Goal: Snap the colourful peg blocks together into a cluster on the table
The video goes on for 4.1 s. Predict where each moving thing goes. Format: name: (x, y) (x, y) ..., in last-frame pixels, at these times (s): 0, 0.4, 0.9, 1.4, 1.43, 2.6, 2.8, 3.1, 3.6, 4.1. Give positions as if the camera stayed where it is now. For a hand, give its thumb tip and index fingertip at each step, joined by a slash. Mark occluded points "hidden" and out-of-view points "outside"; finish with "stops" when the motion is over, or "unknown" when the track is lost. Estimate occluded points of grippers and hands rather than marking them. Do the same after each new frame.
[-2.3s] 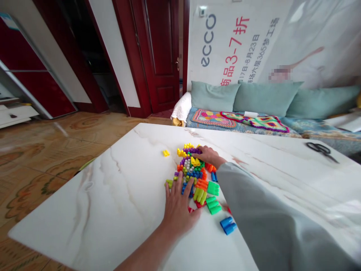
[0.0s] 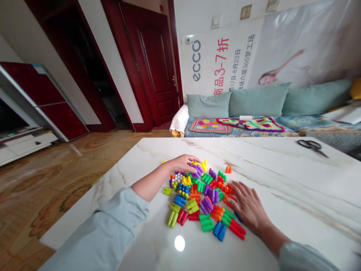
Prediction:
left hand: (196, 172)/(200, 163) (175, 164)/(172, 158) (179, 190)/(187, 169) (187, 185)/(190, 178) (188, 184)/(191, 177) (202, 168)/(206, 162) (197, 191)/(198, 173) (190, 233)/(185, 195) (191, 205)/(190, 188) (177, 206)/(171, 194)

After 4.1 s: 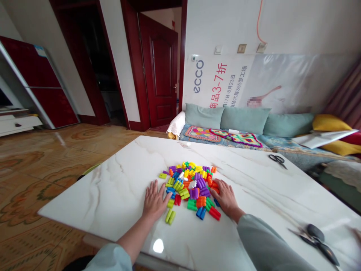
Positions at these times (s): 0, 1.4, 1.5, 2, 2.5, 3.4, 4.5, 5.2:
right hand: (211, 188)/(214, 181) (200, 167)/(202, 161) (202, 168)/(206, 162) (188, 173)/(191, 167) (186, 177)/(186, 171) (209, 223)/(206, 200) (172, 171)/(175, 164) (185, 180)/(185, 172)

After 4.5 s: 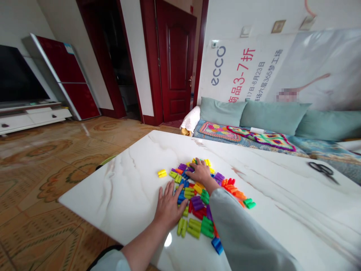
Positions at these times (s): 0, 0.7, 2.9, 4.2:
left hand: (184, 199)/(183, 184) (184, 199)/(182, 184) (183, 199)/(182, 183) (199, 231)/(205, 204)
right hand: (186, 171)/(189, 164) (202, 185)/(202, 176) (201, 158)/(202, 158) (230, 211)/(238, 194)

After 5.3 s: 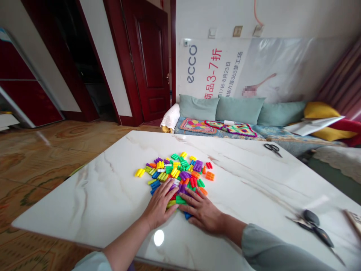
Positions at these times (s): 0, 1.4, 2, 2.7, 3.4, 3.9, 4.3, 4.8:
blue two-peg block: (188, 215) (191, 214) (183, 206) stops
orange three-peg block: (201, 209) (201, 209) (193, 198) (195, 203) stops
left hand: (177, 204)/(180, 188) (177, 204)/(178, 185) (180, 212)/(179, 185) (179, 207)/(179, 186) unknown
right hand: (190, 221)/(179, 205) (190, 166)/(190, 160) (188, 204)/(190, 181) (209, 165)/(208, 159) (207, 166)/(205, 165) (205, 164)/(204, 162) (197, 172)/(195, 165) (186, 184)/(181, 176)

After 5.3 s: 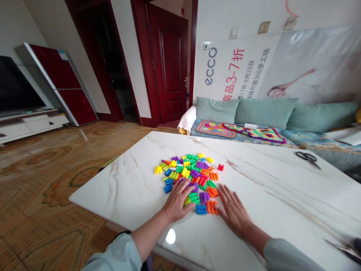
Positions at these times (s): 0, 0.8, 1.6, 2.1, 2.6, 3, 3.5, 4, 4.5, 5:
red two-peg block: (202, 181) (202, 181) (202, 181) (202, 181) (202, 181) (202, 181) (202, 181) (207, 179) (230, 197) (234, 207)
left hand: (194, 205)/(195, 187) (179, 184)/(183, 181) (182, 193)/(185, 187) (184, 193)/(187, 189) (182, 184)/(187, 182) (182, 174)/(183, 171) (199, 187)/(205, 178) (208, 181)/(210, 178) (226, 188)/(225, 194) (219, 185)/(219, 192)
right hand: (217, 206)/(216, 188) (216, 205)/(216, 189) (216, 204)/(215, 189) (217, 204)/(215, 190) (216, 204)/(215, 189) (216, 203)/(215, 190) (216, 203)/(216, 190) (217, 203)/(215, 190) (228, 195)/(226, 187) (228, 208)/(224, 201)

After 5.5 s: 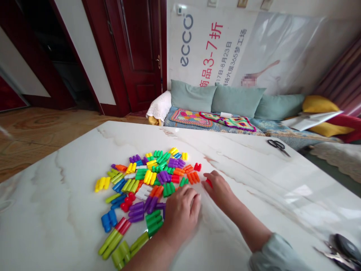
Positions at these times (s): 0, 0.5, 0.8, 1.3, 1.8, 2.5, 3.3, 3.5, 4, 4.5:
red two-peg block: (209, 182) (206, 182) (204, 176) (198, 170) stops
red peg block: (175, 178) (175, 178) (175, 178) (175, 178) (175, 178) (175, 178) (175, 178) (166, 184) (163, 183) (185, 190)
left hand: (198, 195)/(198, 202) (195, 197)/(199, 184) (195, 197)/(198, 184) (194, 198)/(198, 185) (194, 196)/(197, 185) (194, 196)/(197, 183) (159, 189)/(173, 180) (158, 188)/(173, 181) (161, 185)/(167, 180) (182, 191)/(190, 188)
right hand: (204, 183)/(201, 181) (203, 182)/(199, 180) (206, 177)/(204, 177) (202, 175)/(206, 176) (198, 179)/(194, 175) (198, 181)/(193, 173) (199, 182)/(194, 180) (199, 182)/(194, 181) (198, 181)/(194, 181) (188, 192)/(182, 183)

